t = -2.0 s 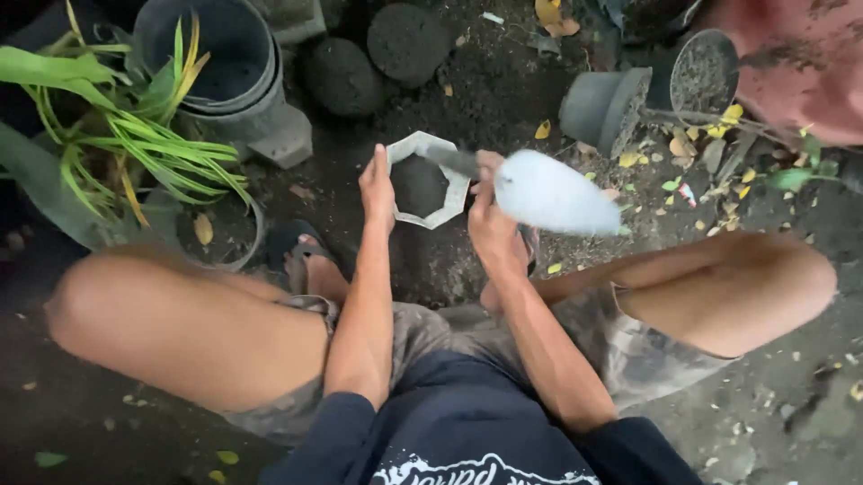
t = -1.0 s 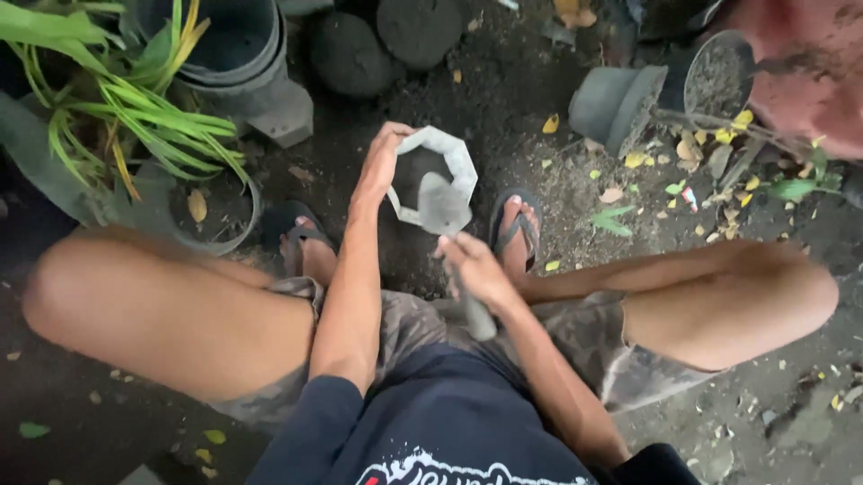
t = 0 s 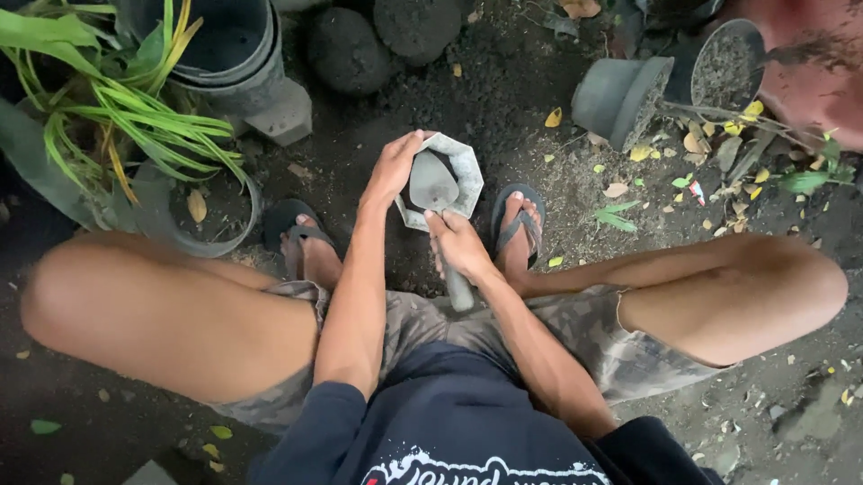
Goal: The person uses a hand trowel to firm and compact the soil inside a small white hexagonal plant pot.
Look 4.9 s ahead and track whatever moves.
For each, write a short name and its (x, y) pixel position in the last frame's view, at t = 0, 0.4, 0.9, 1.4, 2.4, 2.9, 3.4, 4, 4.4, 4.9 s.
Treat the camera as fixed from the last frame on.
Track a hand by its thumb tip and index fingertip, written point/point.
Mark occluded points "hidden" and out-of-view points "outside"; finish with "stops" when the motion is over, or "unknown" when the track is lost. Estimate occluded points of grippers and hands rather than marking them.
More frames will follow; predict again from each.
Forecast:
metal hand trowel with grey handle: (440, 218) (459, 218) (460, 128) (500, 109) (478, 176) (501, 145) (475, 171) (463, 193) (457, 190) (495, 180)
left hand: (422, 134)/(437, 134) (411, 126)/(425, 127) (387, 111)/(399, 123) (381, 118)/(391, 128) (390, 122)/(407, 126) (384, 124)/(399, 127) (387, 123)/(402, 127) (386, 124)/(395, 132) stops
right hand: (430, 216)/(431, 239) (463, 217)/(450, 236) (433, 130)/(435, 119) (465, 119)/(459, 113) (439, 172)/(433, 159) (458, 157)/(462, 143) (445, 167)/(441, 158) (441, 200)/(433, 185) (449, 186)/(451, 171) (453, 185)/(451, 162)

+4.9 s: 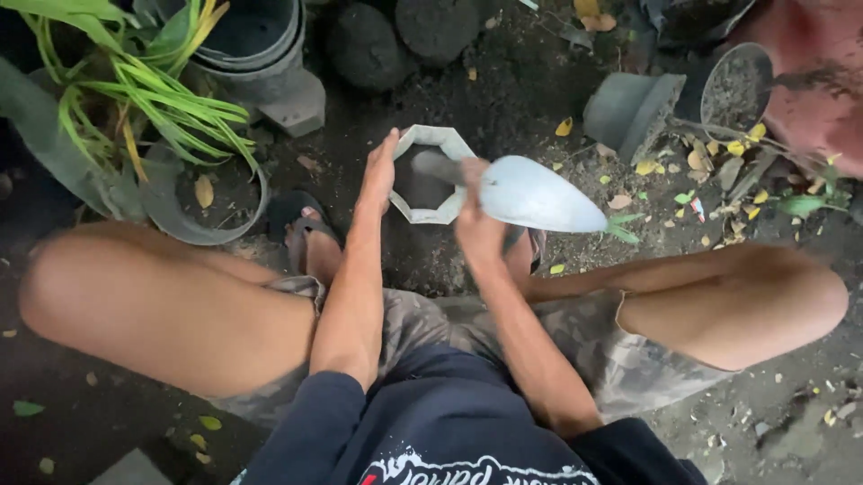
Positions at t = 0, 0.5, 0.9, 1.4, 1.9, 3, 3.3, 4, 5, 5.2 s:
metal hand trowel with grey handle: (503, 186) (482, 187) (490, 192) (505, 181) (500, 160) (516, 151) (488, 152) (471, 160) (456, 118) (473, 108)
left hand: (396, 127)/(407, 132) (409, 127)/(415, 129) (413, 126)/(414, 127) (407, 118)/(407, 120) (404, 114)/(411, 115) (430, 130)/(432, 128) (420, 128)/(424, 128) (420, 131)/(427, 130) (358, 128)/(361, 144) (298, 248)/(274, 248)
right hand: (460, 188)/(460, 165) (447, 193)/(443, 175) (450, 197)/(448, 178) (470, 191)/(467, 178) (472, 181)/(472, 165) (482, 147)/(478, 140) (464, 158)/(460, 148) (452, 177)/(450, 162) (434, 138)/(430, 122) (464, 89)/(447, 84)

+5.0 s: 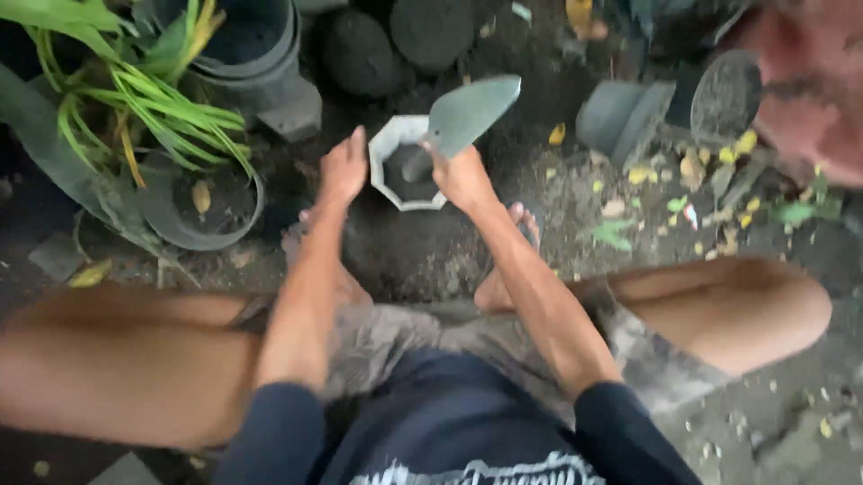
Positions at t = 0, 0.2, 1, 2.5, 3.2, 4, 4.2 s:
metal hand trowel with grey handle: (454, 129) (471, 119) (492, 133) (478, 225) (438, 234) (438, 227) (437, 226)
left hand: (360, 138)/(362, 153) (297, 252)/(273, 252) (353, 198)/(343, 205) (405, 126)/(411, 125) (418, 144)/(424, 143) stops
right hand: (433, 148)/(429, 133) (463, 101)/(447, 96) (454, 131)/(452, 119) (467, 233)/(461, 235) (431, 239)/(436, 246) (431, 227)/(432, 245) (428, 227)/(428, 246)

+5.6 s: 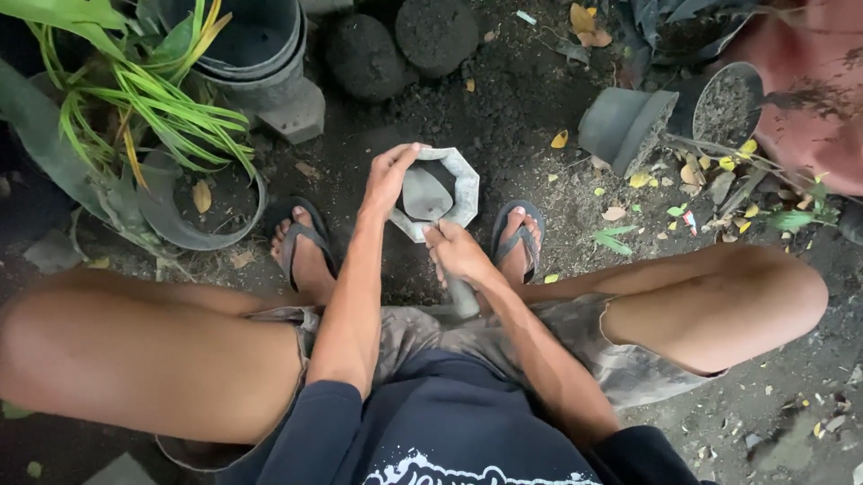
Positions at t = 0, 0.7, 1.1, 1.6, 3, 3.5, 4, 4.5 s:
metal hand trowel with grey handle: (437, 230) (447, 233) (431, 237) (452, 238) (459, 242) (447, 238) (430, 251) (446, 248)
right hand: (428, 231)/(428, 248) (436, 234)/(436, 252) (423, 238)/(422, 256) (440, 237)/(443, 253) (448, 239)/(456, 248) (435, 238)/(441, 252) (417, 250)/(423, 269) (439, 248)/(440, 271)

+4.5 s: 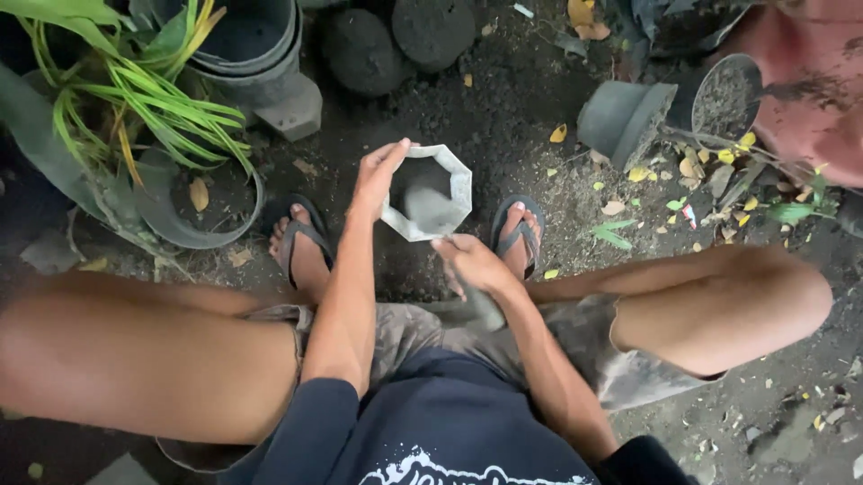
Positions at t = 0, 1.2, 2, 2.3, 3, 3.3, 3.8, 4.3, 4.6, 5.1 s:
metal hand trowel with grey handle: (446, 244) (430, 250) (465, 236) (457, 239) (437, 249) (443, 249) (465, 238) (450, 248) (443, 248) (475, 244)
right hand: (440, 244)/(440, 267) (424, 250)/(426, 264) (455, 235)/(459, 253) (447, 241)/(450, 255) (432, 251)/(436, 271) (436, 252)/(446, 280) (461, 238)/(471, 240) (440, 251)/(444, 273) (435, 256)/(437, 277) (469, 242)/(469, 256)

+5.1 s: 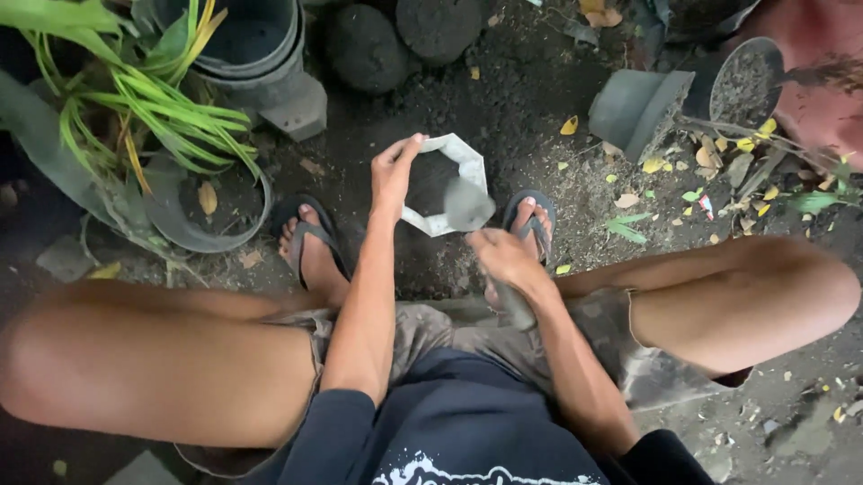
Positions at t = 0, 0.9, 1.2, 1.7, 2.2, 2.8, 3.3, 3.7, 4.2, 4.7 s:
metal hand trowel with grey handle: (480, 241) (442, 249) (452, 250) (451, 249) (482, 246) (475, 243) (458, 256) (490, 250) (473, 248) (485, 247)
left hand: (420, 137)/(423, 139) (428, 144)/(428, 147) (426, 146)/(426, 147) (437, 153)/(438, 152) (437, 142)/(434, 142) (426, 140)/(425, 139) (444, 152)/(443, 150) (443, 149)/(439, 147) (432, 144)/(431, 142) (436, 140)/(434, 139)
right hand: (474, 239)/(474, 253) (438, 248)/(438, 266) (445, 252)/(451, 269) (450, 244)/(455, 273) (471, 239)/(481, 262) (467, 241)/(482, 238) (455, 253)/(460, 277) (476, 248)/(483, 266) (462, 250)/(472, 274) (479, 246)/(490, 260)

